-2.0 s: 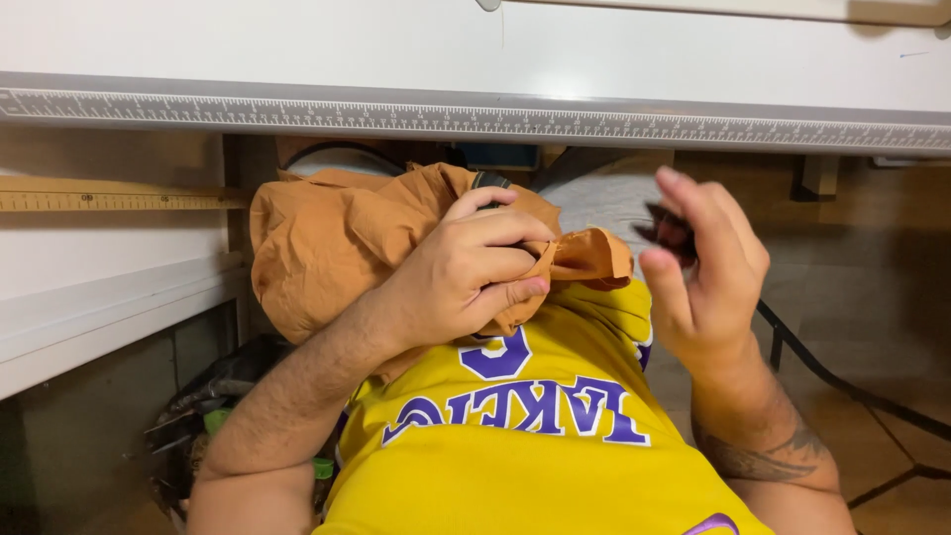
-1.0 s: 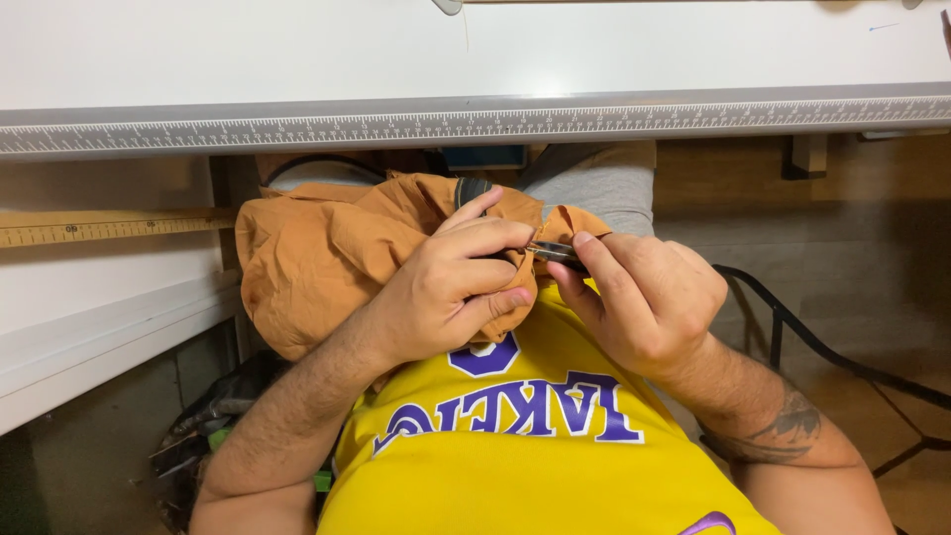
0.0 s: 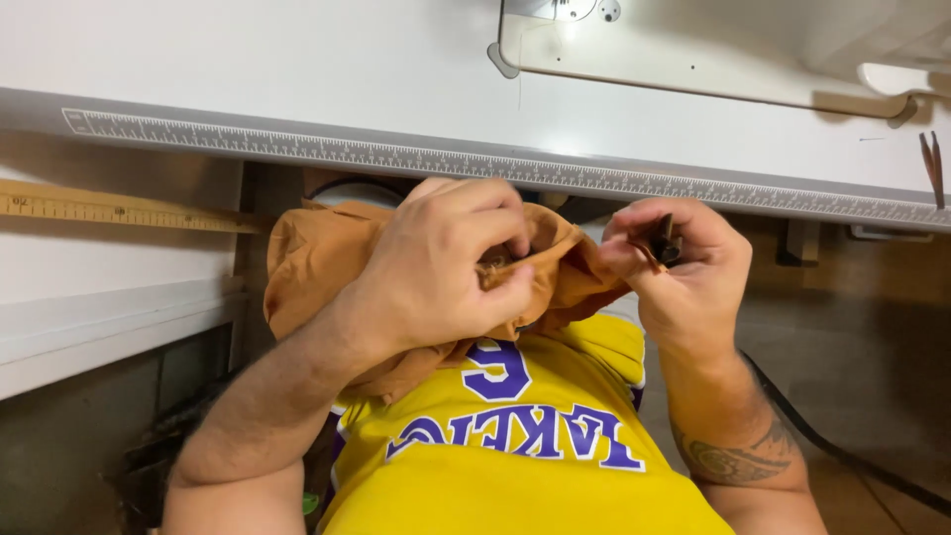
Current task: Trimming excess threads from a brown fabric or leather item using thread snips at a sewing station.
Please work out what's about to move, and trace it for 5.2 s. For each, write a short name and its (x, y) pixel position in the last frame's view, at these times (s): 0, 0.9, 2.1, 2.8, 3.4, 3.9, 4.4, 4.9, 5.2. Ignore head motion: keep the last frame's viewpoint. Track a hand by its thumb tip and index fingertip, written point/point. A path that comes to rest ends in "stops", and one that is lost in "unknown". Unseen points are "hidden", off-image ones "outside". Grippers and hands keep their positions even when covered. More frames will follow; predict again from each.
brown fabric garment with zipper: (357, 260) (394, 259) (404, 262) (521, 281) (402, 245) (398, 263) (394, 262) (395, 264) (385, 262)
black thread snips: (664, 244) (618, 292) (630, 260) (704, 249) (651, 217) (590, 294) (578, 279) (630, 272) (714, 239)
left hand: (524, 270)/(509, 258) (560, 291)/(516, 302) (580, 301)/(536, 307) (508, 275)/(466, 293) (563, 297)/(518, 307) (559, 288)/(528, 298) (563, 289)/(530, 293) (562, 295)/(520, 303) (551, 277)/(504, 284)
right hand: (600, 241)/(620, 229) (596, 306)/(634, 254) (575, 275)/(609, 228) (633, 252)/(643, 241) (598, 224)/(607, 215) (589, 302)/(609, 271) (578, 289)/(597, 263) (609, 278)/(626, 247) (620, 228)/(675, 259)

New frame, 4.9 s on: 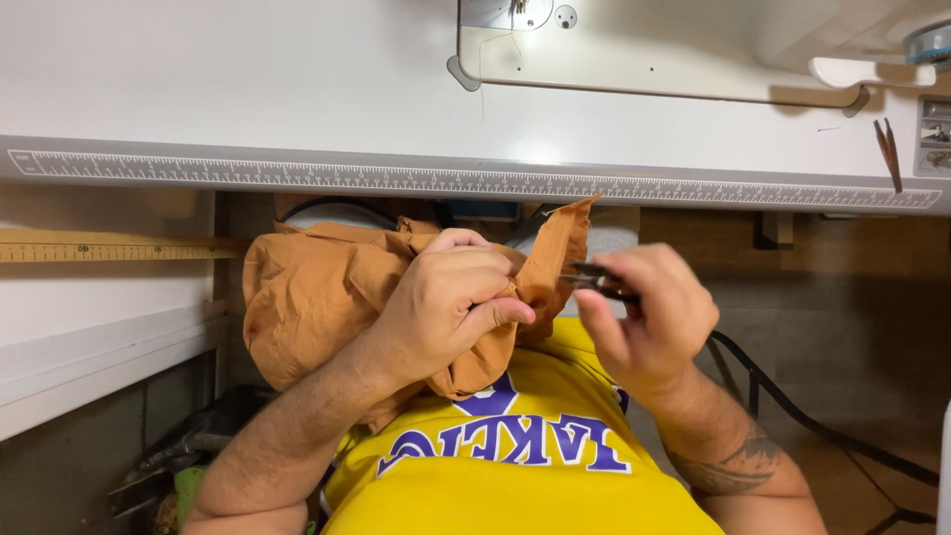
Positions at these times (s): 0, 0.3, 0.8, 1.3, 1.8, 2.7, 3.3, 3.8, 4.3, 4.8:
brown fabric garment with zipper: (364, 290) (353, 289) (351, 262) (369, 278) (370, 279) (367, 280) (339, 282) (438, 337) (380, 258) (375, 264)
black thread snips: (600, 281) (680, 242) (705, 282) (635, 210) (551, 282) (622, 237) (704, 273) (742, 328) (642, 203) (602, 278)
left hand: (535, 309)/(495, 318) (521, 293)/(475, 302) (530, 256)/(523, 249) (529, 304)/(494, 309) (534, 294)/(495, 297) (529, 293)/(494, 297) (490, 281)/(445, 304) (530, 285)/(520, 281) (536, 315)/(502, 320) (537, 318)/(489, 312)
right hand: (579, 290)/(595, 255) (588, 236)/(645, 263) (613, 273)/(658, 288) (613, 213)/(616, 209) (549, 292)/(570, 258) (608, 238)/(619, 221) (611, 230)/(665, 281) (638, 296)/(690, 316) (605, 202)/(593, 229) (598, 292)/(581, 260)

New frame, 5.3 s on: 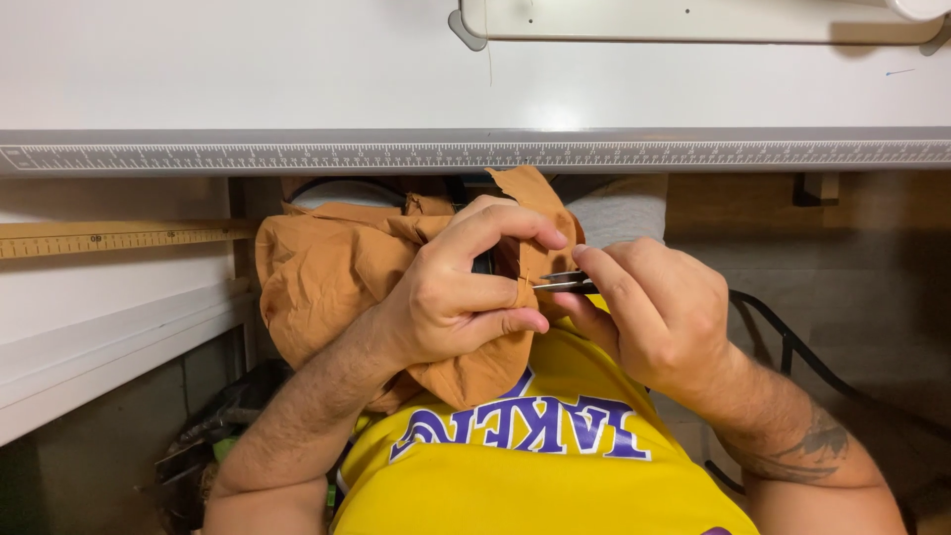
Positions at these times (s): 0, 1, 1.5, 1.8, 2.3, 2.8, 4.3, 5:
brown fabric garment with zipper: (369, 267) (371, 270) (375, 268) (344, 266) (343, 259) (360, 263) (344, 266) (358, 255)
black thread snips: (568, 282) (558, 283) (635, 219) (699, 211) (715, 270) (654, 226) (708, 216) (707, 182)
left hand: (548, 324)/(520, 312) (555, 328)/(518, 317) (553, 343)/(534, 326) (497, 312)/(461, 314) (524, 269)/(492, 277) (534, 313)/(484, 316) (495, 279)/(464, 308) (548, 308)/(484, 316)
right hand: (560, 296)/(580, 254) (550, 293)/(571, 255) (571, 249)/(624, 228) (611, 210)/(668, 225) (623, 242)/(686, 273) (615, 231)/(625, 184) (615, 215)/(669, 230) (611, 197)/(662, 205)

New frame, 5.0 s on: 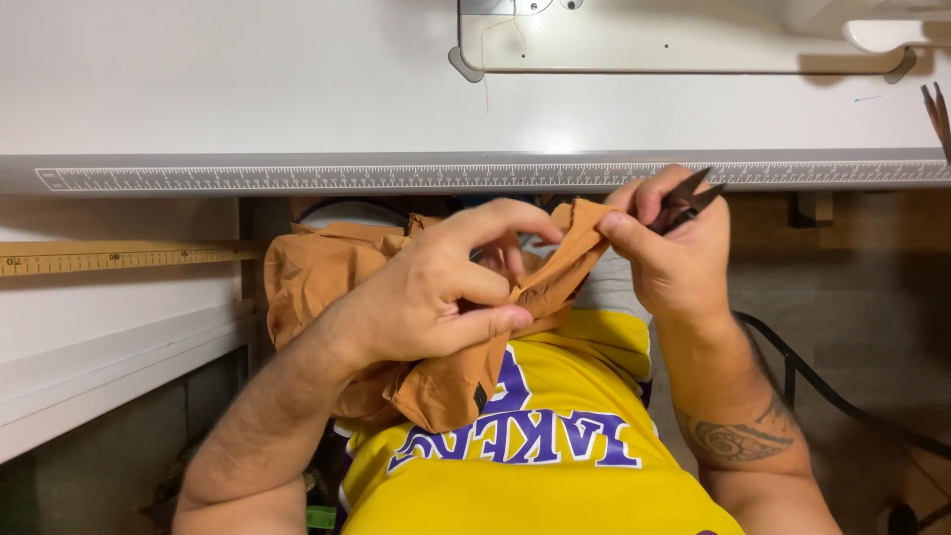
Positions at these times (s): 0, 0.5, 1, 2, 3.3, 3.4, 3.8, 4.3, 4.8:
brown fabric garment with zipper: (364, 265) (419, 245) (380, 260) (378, 266) (446, 318) (461, 319) (362, 260) stops
black thread snips: (687, 201) hidden hidden (539, 285) (650, 246) (650, 246) (665, 179) (597, 253) (514, 255)
left hand: (538, 312)/(480, 321) (530, 306)/(472, 318) (530, 294)/(470, 309) (537, 321)/(477, 327) (472, 265)/(430, 263) (486, 270)/(437, 271) (492, 297)/(441, 315) (481, 293)/(435, 305) (475, 291)/(449, 306)

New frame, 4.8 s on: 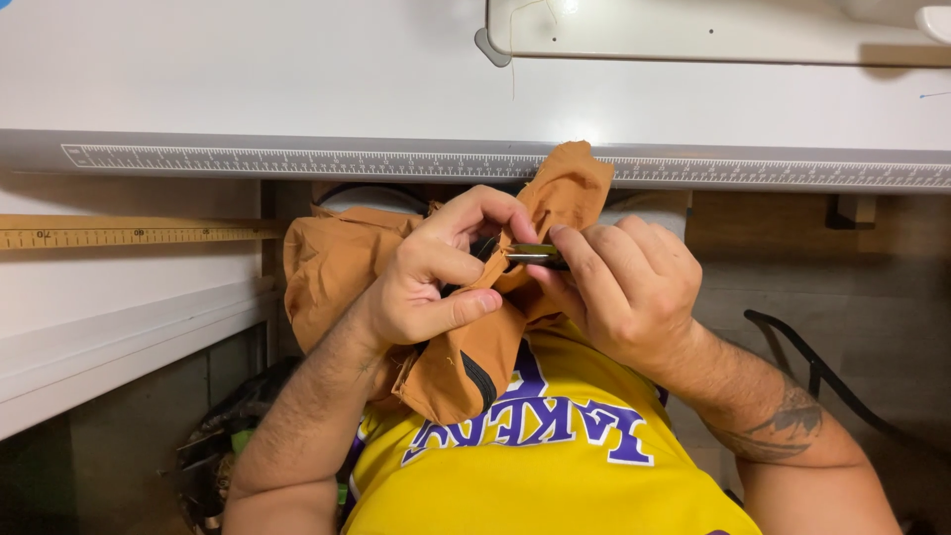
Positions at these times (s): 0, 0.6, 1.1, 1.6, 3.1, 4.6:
brown fabric garment with zipper: (374, 256) (374, 257) (379, 256) (435, 245) (410, 250) (496, 316)
black thread snips: (538, 256) (539, 257) (539, 258) (728, 200) (581, 251) (726, 209)
left hand: (496, 293)/(467, 307) (500, 294)/(474, 306) (511, 299)/(468, 307) (597, 302)/(533, 302) (529, 278)/(487, 297) (496, 281)/(468, 305)
right hand: (533, 265)/(558, 231) (534, 266)/(561, 236) (541, 265)/(561, 243) (673, 201)/(703, 225) (579, 264)/(604, 236) (637, 200)/(694, 221)

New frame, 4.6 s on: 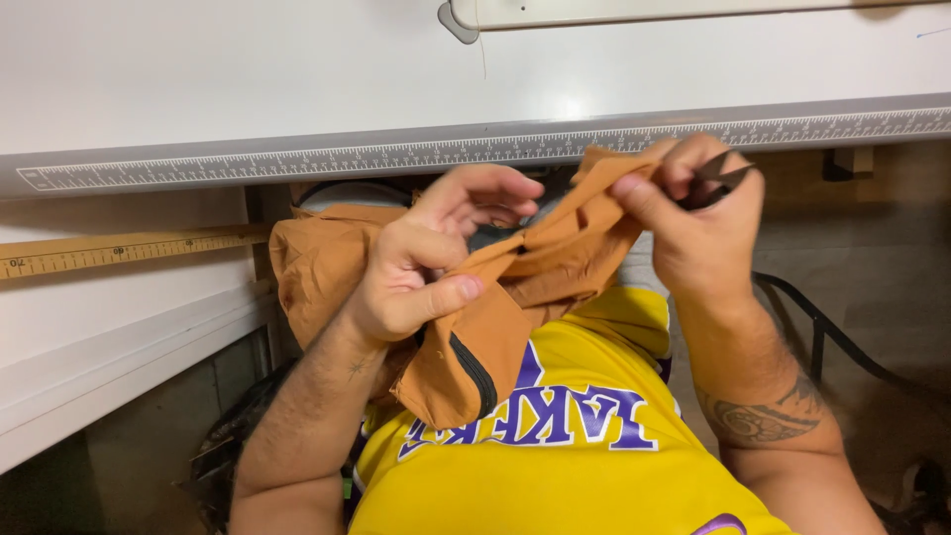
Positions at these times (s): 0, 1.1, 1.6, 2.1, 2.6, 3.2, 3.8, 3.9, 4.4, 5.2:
brown fabric garment with zipper: (483, 312) (348, 256) (342, 271) (340, 266) (343, 268) (349, 265) (456, 328) (458, 334) (338, 281) (340, 281)
black thread snips: (716, 178) (640, 142) (537, 285) (516, 278) (517, 278) (620, 216) (690, 268) (674, 221) (596, 228) (497, 275)
left hand: (476, 278)/(451, 304) (494, 310)/(452, 310) (505, 343)/(460, 330) (492, 333)/(466, 312) (495, 336)/(486, 314) (497, 341)/(452, 335) (493, 270)/(436, 279) (492, 286)/(436, 293) (475, 306)/(442, 303) (461, 309)/(465, 311)
right hand: (622, 176)/(683, 194) (621, 140)/(608, 155) (538, 290)/(533, 241) (511, 283)/(528, 241) (508, 292)/(528, 244) (552, 237)/(613, 233) (601, 215)/(666, 262) (591, 194)/(648, 233) (567, 242)/(596, 216) (492, 283)/(511, 250)

